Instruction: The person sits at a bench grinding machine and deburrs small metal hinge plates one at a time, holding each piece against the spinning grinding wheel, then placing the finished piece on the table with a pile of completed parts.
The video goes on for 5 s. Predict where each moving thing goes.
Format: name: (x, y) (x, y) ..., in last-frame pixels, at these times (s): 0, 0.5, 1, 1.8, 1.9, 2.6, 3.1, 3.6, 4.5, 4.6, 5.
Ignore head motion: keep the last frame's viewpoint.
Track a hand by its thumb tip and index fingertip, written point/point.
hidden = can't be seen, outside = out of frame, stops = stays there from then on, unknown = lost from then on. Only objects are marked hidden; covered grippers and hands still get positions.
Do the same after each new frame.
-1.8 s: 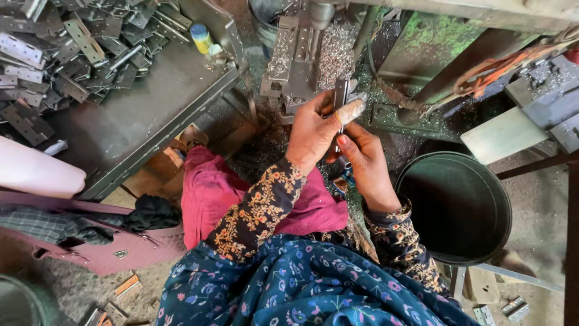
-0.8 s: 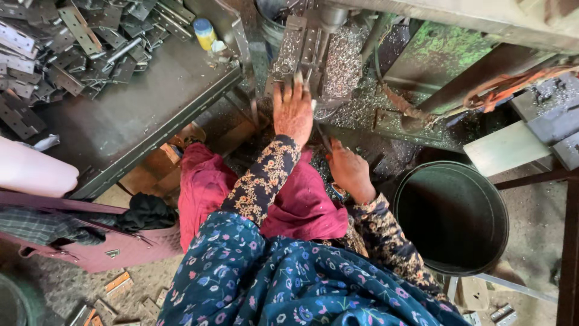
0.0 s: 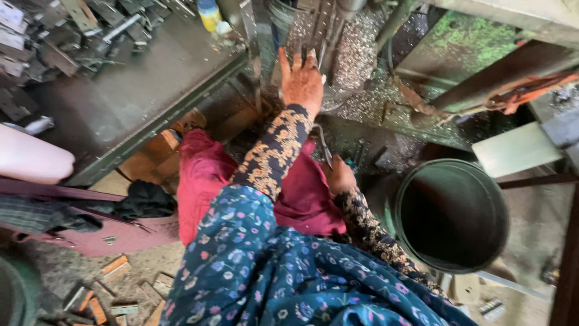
steel hinge: (309, 51) hidden hidden hidden hidden hidden (315, 86) (311, 70) (320, 45) (319, 40) hidden
metal machine lever: (324, 147) (327, 139) (330, 134) (329, 142) (330, 133) (327, 145) (332, 127) (332, 127) (329, 146) stops
left hand: (314, 74)/(312, 72) (316, 69)/(315, 68) (320, 54)/(316, 55) (313, 44)/(306, 35) (321, 48)/(316, 42) (322, 46)/(319, 39) (304, 95)/(313, 83) (320, 88)/(311, 81) (323, 67)/(318, 62) (321, 68)/(318, 69) (319, 61)/(317, 53)
right hand: (323, 162)/(333, 161) (325, 158)/(337, 157) (330, 156)/(344, 152) (326, 156)/(338, 154) (327, 153)/(339, 151) (324, 159)/(334, 158) (342, 115)/(348, 110) (342, 118)/(346, 114) (324, 160)/(336, 152) (327, 155)/(338, 151) (326, 164)/(333, 156)

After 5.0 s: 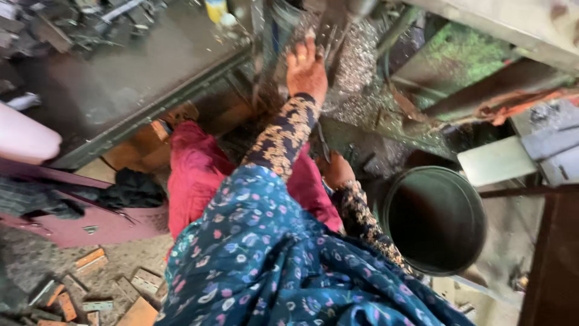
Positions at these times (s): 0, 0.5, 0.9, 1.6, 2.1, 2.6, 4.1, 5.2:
steel hinge: (121, 11) (121, 11) (124, 11) (128, 12) (165, 59) (222, 34) hidden (314, 60)
metal machine lever: (323, 144) (323, 138) (323, 148) (333, 117) (333, 117) hidden (321, 143) (331, 129)
left hand: (318, 64)/(316, 55) (319, 60)/(315, 59) (324, 48)/(317, 38) (121, 20)/(94, 1) (151, 76)/(150, 73) (210, 51)/(210, 37) (317, 71)/(313, 67) (317, 82)/(313, 67)
right hand: (317, 165)/(324, 158) (320, 157)/(332, 154) (319, 164)/(327, 159) (367, 114)/(372, 118) (357, 116)/(362, 117) (335, 134)/(342, 135) (319, 161)/(331, 159) (343, 126)/(352, 118)

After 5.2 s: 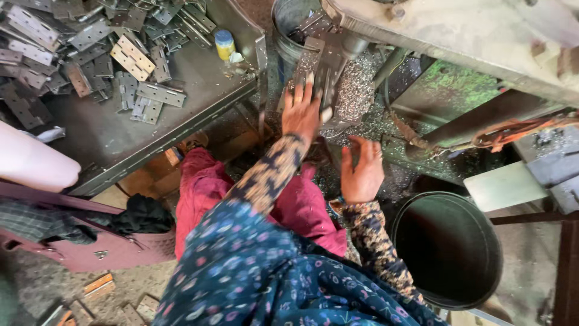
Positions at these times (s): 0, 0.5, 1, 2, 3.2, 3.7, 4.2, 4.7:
steel hinge: (318, 91) (330, 86) (324, 95) (325, 83) hidden hidden hidden hidden
steel hinge: (162, 94) (162, 94) (162, 94) (162, 94) (162, 94) (173, 89) (183, 84) (195, 79)
metal machine lever: (329, 154) (329, 154) (329, 154) (328, 168) (327, 177) (329, 156) stops
left hand: (321, 110)/(317, 97) (332, 100)/(329, 96) (323, 113)/(317, 109) (325, 100)/(320, 98) (326, 84)/(319, 65) (203, 89)/(168, 80) (186, 94)/(171, 75) (199, 87)/(197, 81)
right hand: (346, 152)/(354, 145) (351, 143)/(353, 140) (348, 147)/(350, 146) (326, 179)/(337, 178) (324, 188)/(334, 183) (362, 138)/(365, 134) (351, 137)/(355, 136) (343, 138)/(347, 137)

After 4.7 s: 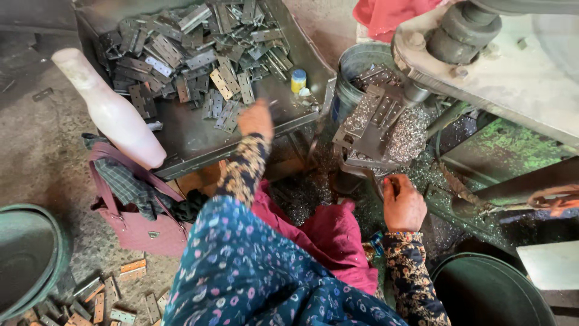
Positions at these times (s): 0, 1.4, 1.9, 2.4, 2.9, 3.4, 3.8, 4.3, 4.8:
steel hinge: (264, 105) (367, 129) (372, 125) (373, 125) (369, 131) (365, 137) (361, 142) (380, 130) (376, 128)
metal machine lever: (376, 186) (376, 186) (371, 196) (365, 206) (364, 211) (363, 214) (375, 195) (375, 195) (364, 215)
left hand: (265, 112)/(264, 107) (370, 150)/(367, 144) (373, 142)/(369, 138) (373, 140)/(370, 134) (378, 133)/(376, 128) (381, 127)/(378, 120) (362, 162)/(364, 147) (381, 144)/(379, 138) (374, 147)/(369, 146)
right hand: (387, 180)/(391, 179) (373, 199)/(384, 193) (363, 217)/(376, 214) (357, 220)/(369, 219) (358, 226)/(370, 216) (355, 228)/(367, 224) (388, 184)/(395, 181) (389, 185)/(391, 184) (360, 223)/(372, 217)

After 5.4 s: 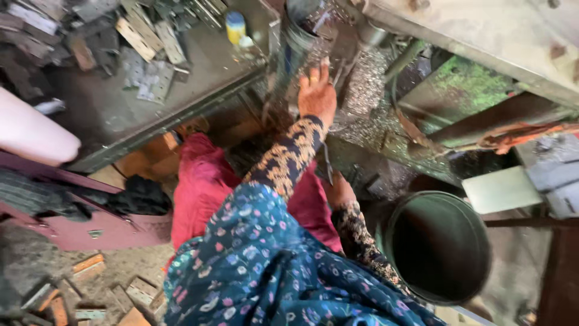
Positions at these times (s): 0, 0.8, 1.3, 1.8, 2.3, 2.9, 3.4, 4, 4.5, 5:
steel hinge: (156, 81) (156, 81) (156, 81) (165, 77) (175, 73) (172, 62) (167, 69) (170, 70) (178, 83) (174, 73)
metal machine lever: (327, 165) (330, 172) (332, 167) (344, 139) (347, 140) (353, 146) (349, 142) (349, 141) (354, 147) (355, 149)
left hand: (329, 87)/(325, 81) (338, 76)/(332, 74) (336, 70)/(333, 67) (200, 85)/(186, 77) (181, 91)/(174, 87) (180, 88)/(171, 74) (180, 89)/(163, 74) (172, 92)/(158, 77) (158, 99)/(153, 93) (157, 87)/(159, 86)
right hand: (324, 175)/(335, 170) (324, 185)/(333, 176) (326, 178)/(337, 176) (360, 139)/(364, 137) (367, 143)/(371, 140) (374, 153)/(380, 151) (369, 150)/(372, 147) (369, 149)/(372, 146) (376, 156)/(380, 152) (380, 155)/(386, 153)

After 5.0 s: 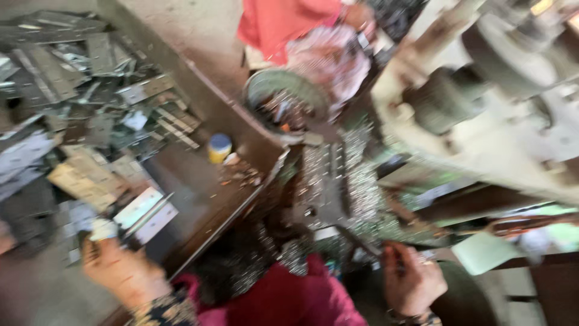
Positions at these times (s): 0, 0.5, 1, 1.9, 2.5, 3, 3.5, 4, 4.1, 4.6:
steel hinge: (145, 216) (153, 208) (162, 213) (163, 201) (170, 200) (159, 201) (158, 208) (160, 213) (157, 214) (154, 232)
metal machine lever: (362, 245) (359, 241) (360, 241) (348, 236) (345, 234) stops
left hand: (105, 226)/(106, 222) (123, 222)/(117, 213) (123, 221)/(122, 210) (136, 197)/(136, 180) (174, 205)/(164, 196) (165, 209)/(150, 193) (165, 216)/(149, 203) (164, 219)/(148, 208) (162, 222)/(146, 211) (153, 243)/(139, 230)
right hand: (389, 247)/(394, 243) (387, 241)/(389, 238) (386, 244)/(388, 240) (367, 241)/(367, 236) (359, 239)/(360, 235) stops

